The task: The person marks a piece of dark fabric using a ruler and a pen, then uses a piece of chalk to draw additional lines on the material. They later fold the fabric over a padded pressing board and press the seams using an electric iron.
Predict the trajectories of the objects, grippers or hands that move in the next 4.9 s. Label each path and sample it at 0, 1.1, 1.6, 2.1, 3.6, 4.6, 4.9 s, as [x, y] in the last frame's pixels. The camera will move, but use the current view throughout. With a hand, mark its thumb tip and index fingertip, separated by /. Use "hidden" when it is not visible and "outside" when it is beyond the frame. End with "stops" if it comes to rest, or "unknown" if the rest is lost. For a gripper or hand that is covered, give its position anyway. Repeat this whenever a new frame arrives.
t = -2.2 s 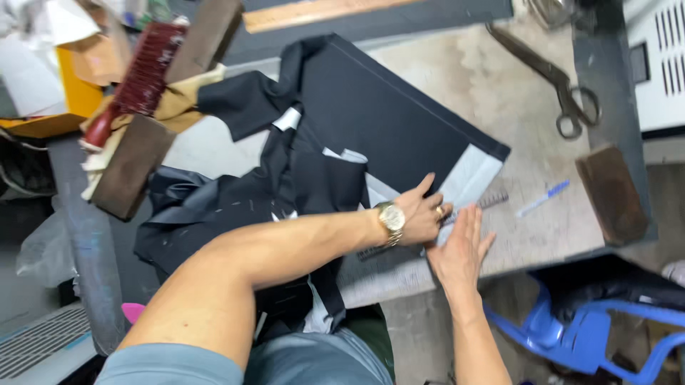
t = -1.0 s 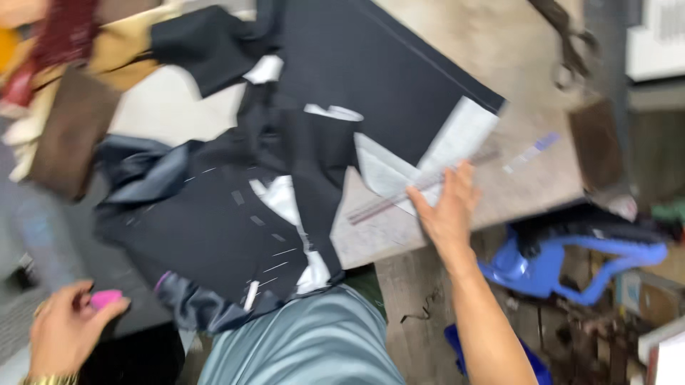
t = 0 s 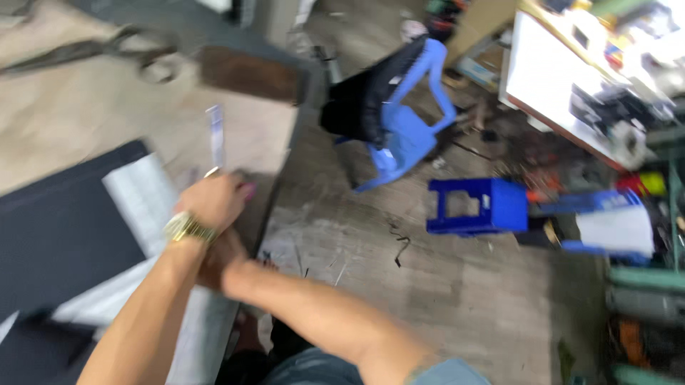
clear plastic ruler: hidden [185, 241] [185, 256] [183, 252] [179, 252] [182, 251] [185, 251]
pink triangular tailor's chalk: [248, 191] [249, 190] [241, 193] [236, 198] [203, 268] [216, 234] [213, 225]
left hand: [247, 190]/[242, 192] [180, 284]/[187, 232] [180, 294]/[187, 232] [178, 297]/[185, 234] [173, 296]/[182, 232] [174, 297]/[182, 234] [177, 292]/[187, 231]
right hand: [182, 265]/[185, 225] [190, 266]/[185, 223] [234, 211]/[237, 191] [226, 210]/[230, 212] [200, 275]/[190, 267] [212, 241]/[215, 224] [210, 225]/[215, 219]

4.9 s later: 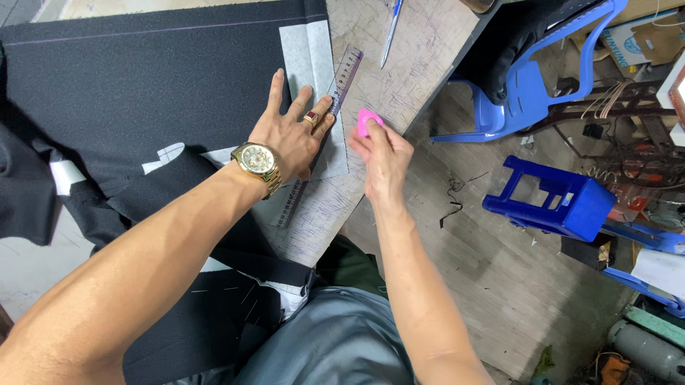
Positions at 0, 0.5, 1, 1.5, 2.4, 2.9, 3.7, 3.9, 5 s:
clear plastic ruler: [320, 138] [318, 138] [319, 137] [319, 137] [306, 130] [296, 151] [308, 155] stops
pink triangular tailor's chalk: [368, 121] [351, 119] [348, 118] [347, 129] [427, 59] [431, 47] [436, 29] stops
blue ballpoint pen: [392, 30] [392, 30] [392, 30] [392, 30] [392, 30] [378, 28] [357, 118] [352, 120] [352, 134]
left hand: [309, 176]/[332, 118] [311, 167]/[334, 116] [311, 171]/[334, 117] [310, 177]/[334, 115] [311, 174]/[311, 101] [343, 165]/[286, 139] [351, 169]/[303, 144] stops
right hand: [367, 119]/[365, 115] [348, 118]/[349, 115] [346, 115]/[348, 122] [337, 132]/[338, 136] [421, 62]/[422, 71] [379, 42]/[385, 16] [345, 136]/[340, 133] [337, 138]/[331, 136] [333, 147]/[332, 150]

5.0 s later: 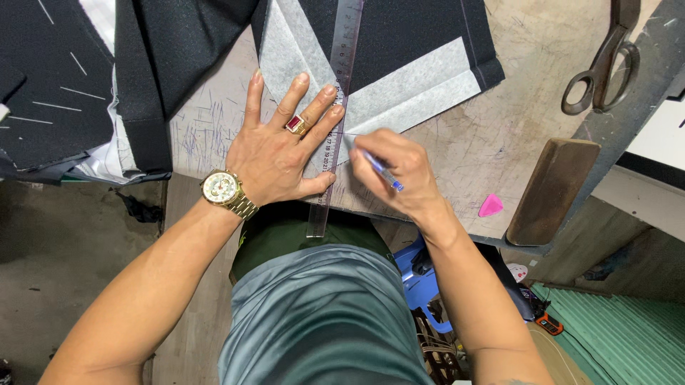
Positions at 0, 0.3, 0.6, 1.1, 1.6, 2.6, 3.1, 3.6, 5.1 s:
clear plastic ruler: [334, 115] [335, 113] [337, 119] [394, 121] [410, 147] [397, 162] stops
blue ballpoint pen: [378, 167] [382, 168] [463, 164] [484, 242] [385, 218] [332, 100] [319, 81] [346, 66] [407, 116]
left hand: [331, 173]/[343, 107] [333, 172]/[343, 106] [341, 173]/[343, 104] [367, 123]/[388, 107] [331, 160]/[362, 147] [351, 103]/[377, 103] [344, 89]/[362, 90] [350, 77]/[357, 73] [391, 134]/[396, 134]
right hand: [355, 150]/[350, 148] [354, 155]/[352, 157] [422, 143]/[416, 142] [442, 196]/[436, 195] [354, 167]/[359, 171] [335, 140]/[374, 149] stops

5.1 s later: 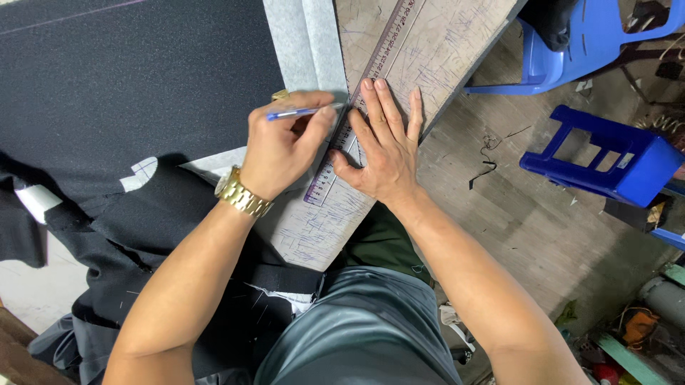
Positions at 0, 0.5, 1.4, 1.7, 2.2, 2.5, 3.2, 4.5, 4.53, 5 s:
clear plastic ruler: [363, 96] [362, 95] [367, 87] [368, 81] [342, 110] [342, 138] [244, 13] outside stops
blue ballpoint pen: [304, 111] [305, 128] [309, 134] [332, 86] [334, 180] outside outside stops
left hand: [329, 108]/[332, 100] [334, 121]/[339, 114] [334, 124]/[337, 119] [348, 81]/[352, 80] [343, 196]/[328, 209] [342, 173]/[328, 171] [372, 131]/[354, 121] [284, 214]/[271, 213] [284, 209]/[272, 208] [356, 214]/[352, 203]
right hand: [331, 148]/[348, 112] [332, 148]/[347, 112] [332, 148]/[345, 111] [332, 146]/[345, 110] [320, 204]/[307, 178] outside [321, 85]/[296, 32] [358, 44]/[347, 26] [358, 50]/[348, 25] [377, 61]/[379, 26]

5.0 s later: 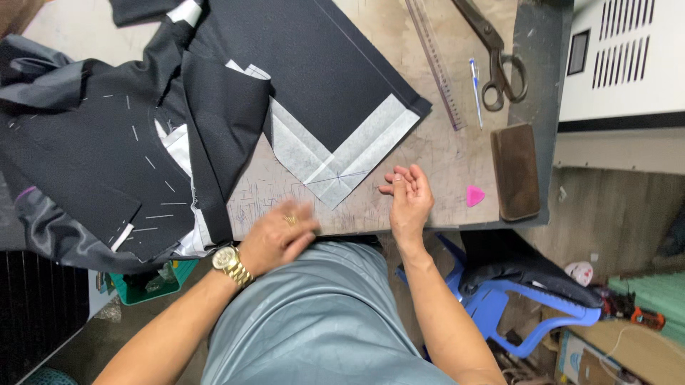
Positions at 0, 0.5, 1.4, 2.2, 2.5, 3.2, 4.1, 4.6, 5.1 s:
dark fabric jacket: [209, 112] [209, 112] [209, 112] [210, 104] [208, 108] [208, 108] [187, 99] stops
left hand: [308, 225]/[314, 216] [288, 200]/[294, 197] [284, 193]/[300, 173] [295, 164]/[301, 153] [295, 163]/[301, 148] [307, 170]/[312, 152] [281, 143]/[304, 137] [303, 105]/[315, 102] [328, 122]/[330, 105]
right hand: [396, 178]/[410, 168] [373, 200]/[378, 192] [370, 163]/[365, 150] [380, 148]/[376, 144] [383, 144]/[380, 139] [365, 169]/[382, 153] [362, 139]/[365, 121] [330, 124]/[339, 134] [347, 116]/[345, 120]

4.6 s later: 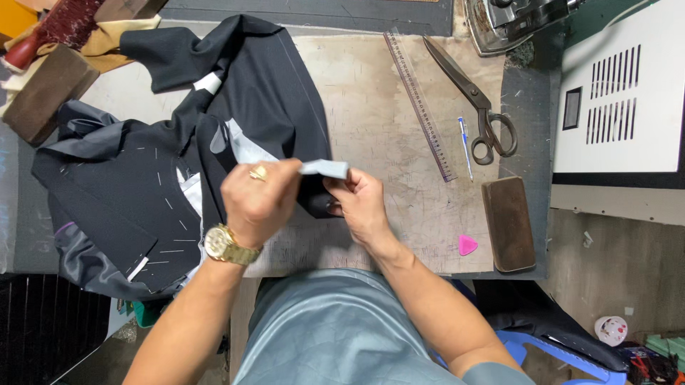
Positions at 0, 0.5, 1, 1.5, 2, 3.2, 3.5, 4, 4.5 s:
left hand: [293, 168]/[303, 165] [318, 179]/[320, 165] [305, 172]/[310, 167] [297, 167]/[300, 170] [300, 172]/[304, 168] [308, 172]/[305, 168] [304, 169]/[303, 172] stops
right hand: [325, 177]/[334, 186] [336, 173]/[334, 177] [317, 183]/[330, 144] [317, 173]/[325, 151] [321, 167]/[328, 150] [320, 163]/[323, 145] [319, 163]/[325, 144] [324, 160]/[333, 143] [331, 156]/[342, 140]

